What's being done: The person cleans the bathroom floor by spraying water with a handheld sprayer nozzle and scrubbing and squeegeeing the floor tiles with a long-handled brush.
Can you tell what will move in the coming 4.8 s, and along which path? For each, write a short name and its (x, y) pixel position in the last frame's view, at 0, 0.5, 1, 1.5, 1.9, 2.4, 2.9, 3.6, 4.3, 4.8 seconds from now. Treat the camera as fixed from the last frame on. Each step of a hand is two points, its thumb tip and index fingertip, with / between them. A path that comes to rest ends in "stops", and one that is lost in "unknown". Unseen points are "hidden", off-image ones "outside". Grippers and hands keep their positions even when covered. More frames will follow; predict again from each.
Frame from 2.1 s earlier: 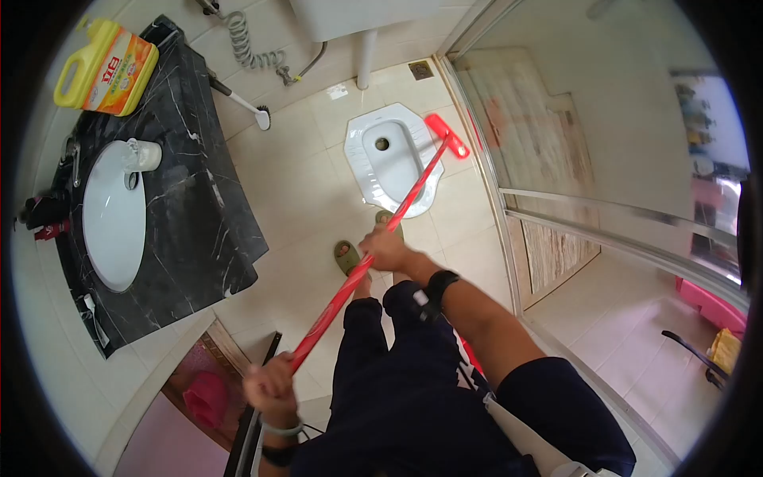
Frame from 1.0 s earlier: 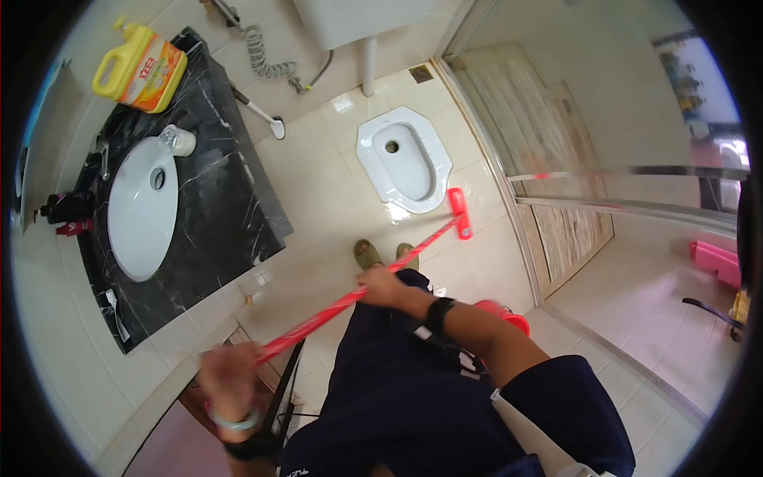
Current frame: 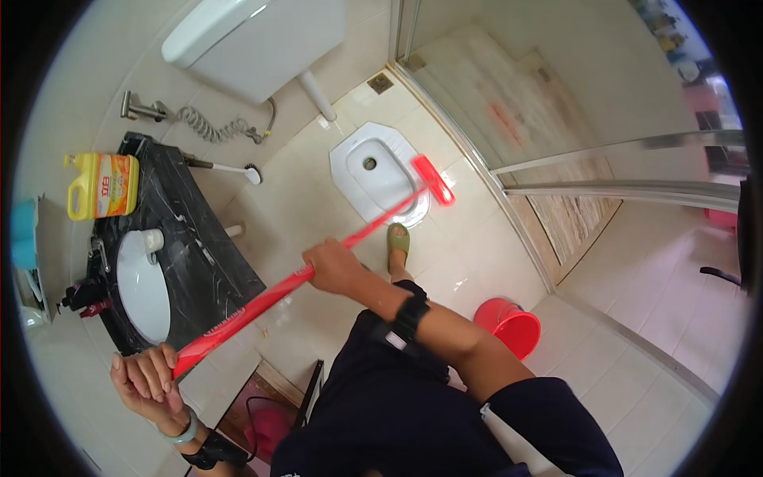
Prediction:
red long-handled floor brush: (334, 252) (449, 145) (553, 152) (544, 172) (548, 185) (568, 219) (578, 234) (582, 237) (581, 233) (574, 222)
metal handheld sprayer nozzle: (139, 110) (139, 110) (139, 110) (113, 103) (223, 115) (308, 125) (296, 59) (337, 29) (311, 48) (264, 142)
left hand: (115, 352)/(144, 394) (127, 170)/(136, 140) (168, 138)/(168, 137) (120, 100)/(121, 103) (219, 118)/(235, 122) (301, 126)/(309, 146) (290, 52)/(302, 73) (334, 21)/(338, 44) (306, 41)/(313, 62) (254, 134)/(269, 149)
right hand: (310, 271)/(316, 268) (445, 171)/(447, 175) (560, 121)/(559, 136) (555, 147)/(556, 161) (560, 163)/(558, 176) (577, 201)/(573, 212) (587, 216)/(582, 226) (587, 218)/(584, 230) (589, 216)/(585, 227) (584, 204)/(582, 216)

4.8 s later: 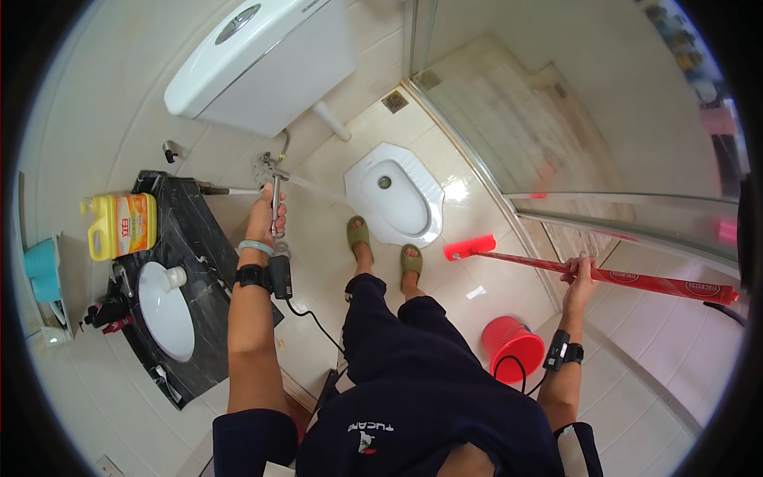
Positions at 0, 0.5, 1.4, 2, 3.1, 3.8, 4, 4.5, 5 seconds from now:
red long-handled floor brush: (572, 270) (572, 274) (565, 370) (504, 448) (514, 442) (563, 455) (594, 423) (637, 334) (645, 340)
metal handheld sprayer nozzle: (277, 191) (277, 193) (415, 250) (511, 356) (580, 375) (599, 380) (606, 359) (639, 339) (650, 333)
left hand: (267, 183)/(282, 197) (268, 187)/(284, 200) (408, 246)/(411, 263) (507, 352)/(499, 362) (576, 377)/(563, 375) (595, 383)/(585, 378) (604, 361)/(593, 357) (639, 339)/(627, 341) (652, 333)/(639, 338)
right hand: (584, 253)/(580, 264) (584, 257)/(581, 268) (578, 365)/(571, 372) (513, 444)/(507, 444) (521, 441)/(516, 441) (570, 455)/(563, 460) (601, 419)/(594, 423) (636, 324)/(634, 326) (647, 327)/(644, 327)

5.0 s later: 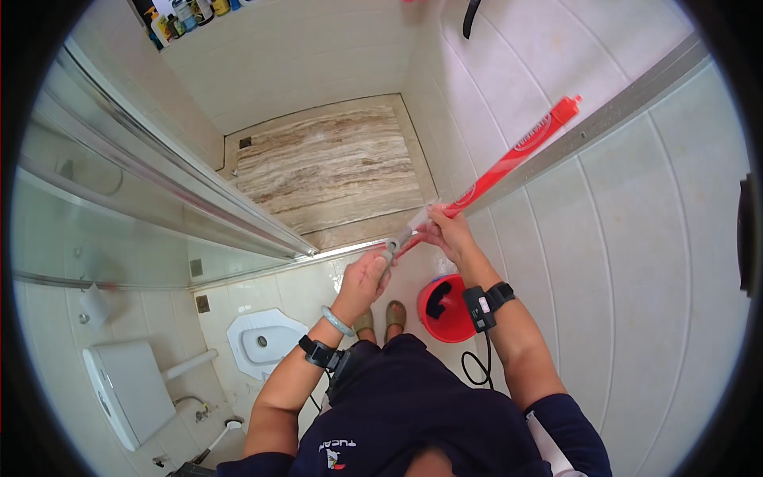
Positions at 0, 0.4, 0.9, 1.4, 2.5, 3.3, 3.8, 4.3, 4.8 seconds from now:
red long-handled floor brush: (451, 211) (496, 259) (504, 276) (507, 256) (509, 226) (511, 224) (517, 222) (510, 223) (507, 223)
metal handheld sprayer nozzle: (391, 249) (380, 221) (360, 203) (366, 220) (286, 282) (217, 263) (216, 266) (224, 263) (226, 265)
left hand: (382, 256)/(392, 266) (375, 230)/(383, 238) (352, 218)/(369, 220) (361, 234)/(361, 227) (280, 297)/(279, 287) (219, 270)/(220, 274) (217, 271)/(215, 271) (225, 269)/(223, 269) (226, 270)/(225, 271)
right hand: (430, 208)/(432, 207) (482, 251)/(483, 257) (501, 262)/(501, 271) (512, 241)/(513, 256) (517, 208)/(518, 222) (526, 206)/(524, 220) (533, 206)/(531, 218) (524, 208)/(525, 222) (521, 209)/(520, 223)

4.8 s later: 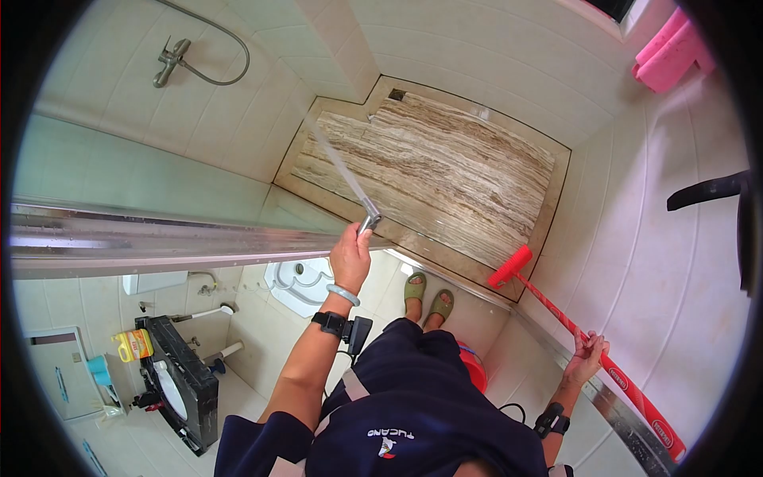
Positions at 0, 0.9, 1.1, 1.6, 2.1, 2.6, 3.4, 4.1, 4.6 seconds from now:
red long-handled floor brush: (587, 341) (582, 341) (583, 340) (582, 337) (582, 338) (586, 338) (584, 330) (458, 392) (324, 396)
metal handheld sprayer nozzle: (367, 224) (357, 231) (364, 234) (363, 238) (353, 284) (339, 314) (287, 340) (223, 400) (181, 389)
left hand: (367, 230)/(361, 227) (358, 238)/(351, 236) (362, 241)/(355, 237) (363, 246)/(356, 240) (355, 293)/(344, 287) (343, 324)/(331, 317) (294, 351)/(279, 340) (229, 400)/(221, 398) (183, 385)/(181, 384)
right hand: (601, 339)/(594, 347) (598, 339)/(591, 349) (598, 339)/(590, 348) (597, 336)/(590, 346) (597, 335)/(591, 344) (599, 333)/(592, 342) (597, 321)/(593, 329) (460, 376)/(464, 390) (313, 382)/(322, 393)

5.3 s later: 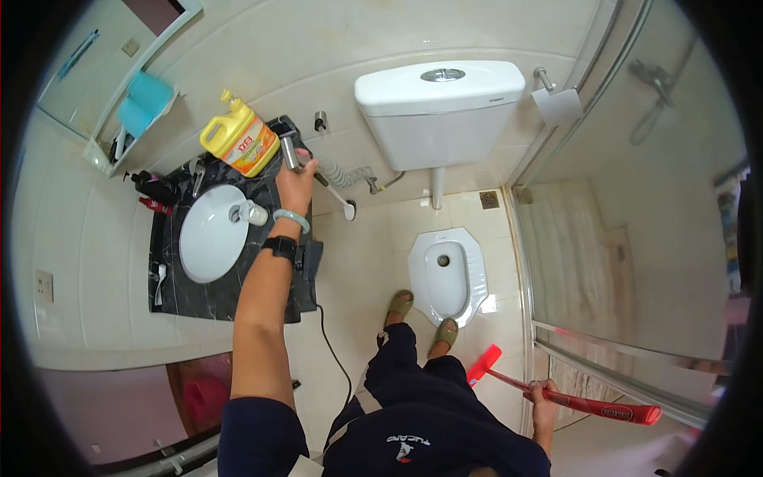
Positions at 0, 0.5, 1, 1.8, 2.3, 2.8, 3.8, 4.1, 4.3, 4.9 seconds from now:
red long-handled floor brush: (539, 392) (518, 400) (513, 387) (503, 393) (514, 430) (541, 461) (617, 453) (631, 447) (642, 429) (678, 402)
metal handheld sprayer nozzle: (291, 155) (300, 100) (295, 100) (305, 109) (316, 109) hidden hidden hidden hidden hidden
left hand: (315, 161)/(305, 156) (315, 108)/(308, 101) (312, 113)/(303, 109) (320, 119)/(315, 115) (326, 130)/(304, 115) outside (618, 469)/(617, 466) (637, 468)/(637, 465) (652, 443)/(650, 441) unknown
right hand: (535, 382)/(535, 390) (525, 392)/(523, 400) (516, 378)/(514, 388) (506, 385)/(503, 391) (517, 417)/(512, 419) (508, 417)/(509, 416) (607, 435)/(605, 441) (617, 430)/(614, 435) (628, 413)/(627, 417) (660, 395)/(659, 397)

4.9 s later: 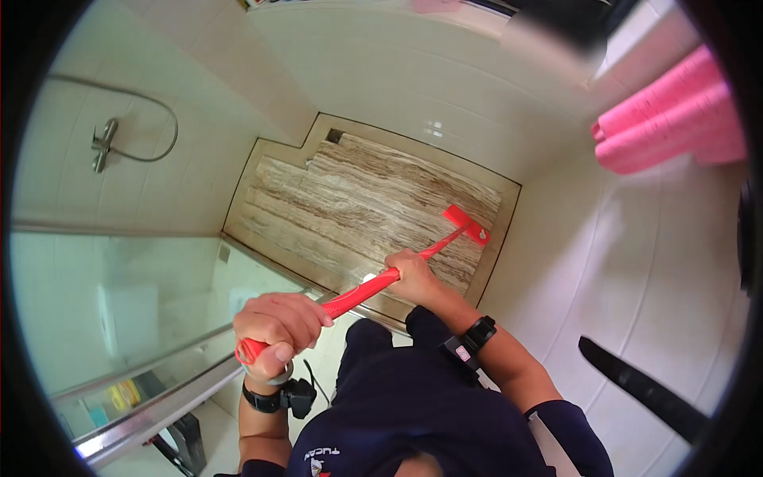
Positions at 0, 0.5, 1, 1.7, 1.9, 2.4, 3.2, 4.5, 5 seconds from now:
red long-handled floor brush: (399, 272) (353, 229) (227, 242) (221, 158) (220, 158) (216, 155) (217, 164) (204, 146) (203, 144)
left hand: (289, 350)/(285, 354) (273, 341)/(273, 349) (152, 331)/(167, 342) (144, 206)/(154, 217) (145, 213)/(149, 220) (146, 204)/(150, 212) (137, 222)/(142, 228) (125, 186)/(130, 195) (122, 182)/(127, 193)
right hand: (381, 278)/(392, 276) (367, 242)/(376, 234) (267, 267)/(265, 260) (254, 179)/(260, 171) (252, 180)/(252, 176) (248, 174)/(246, 171) (250, 188)/(251, 182) (240, 168)/(240, 166) (241, 165)/(241, 164)

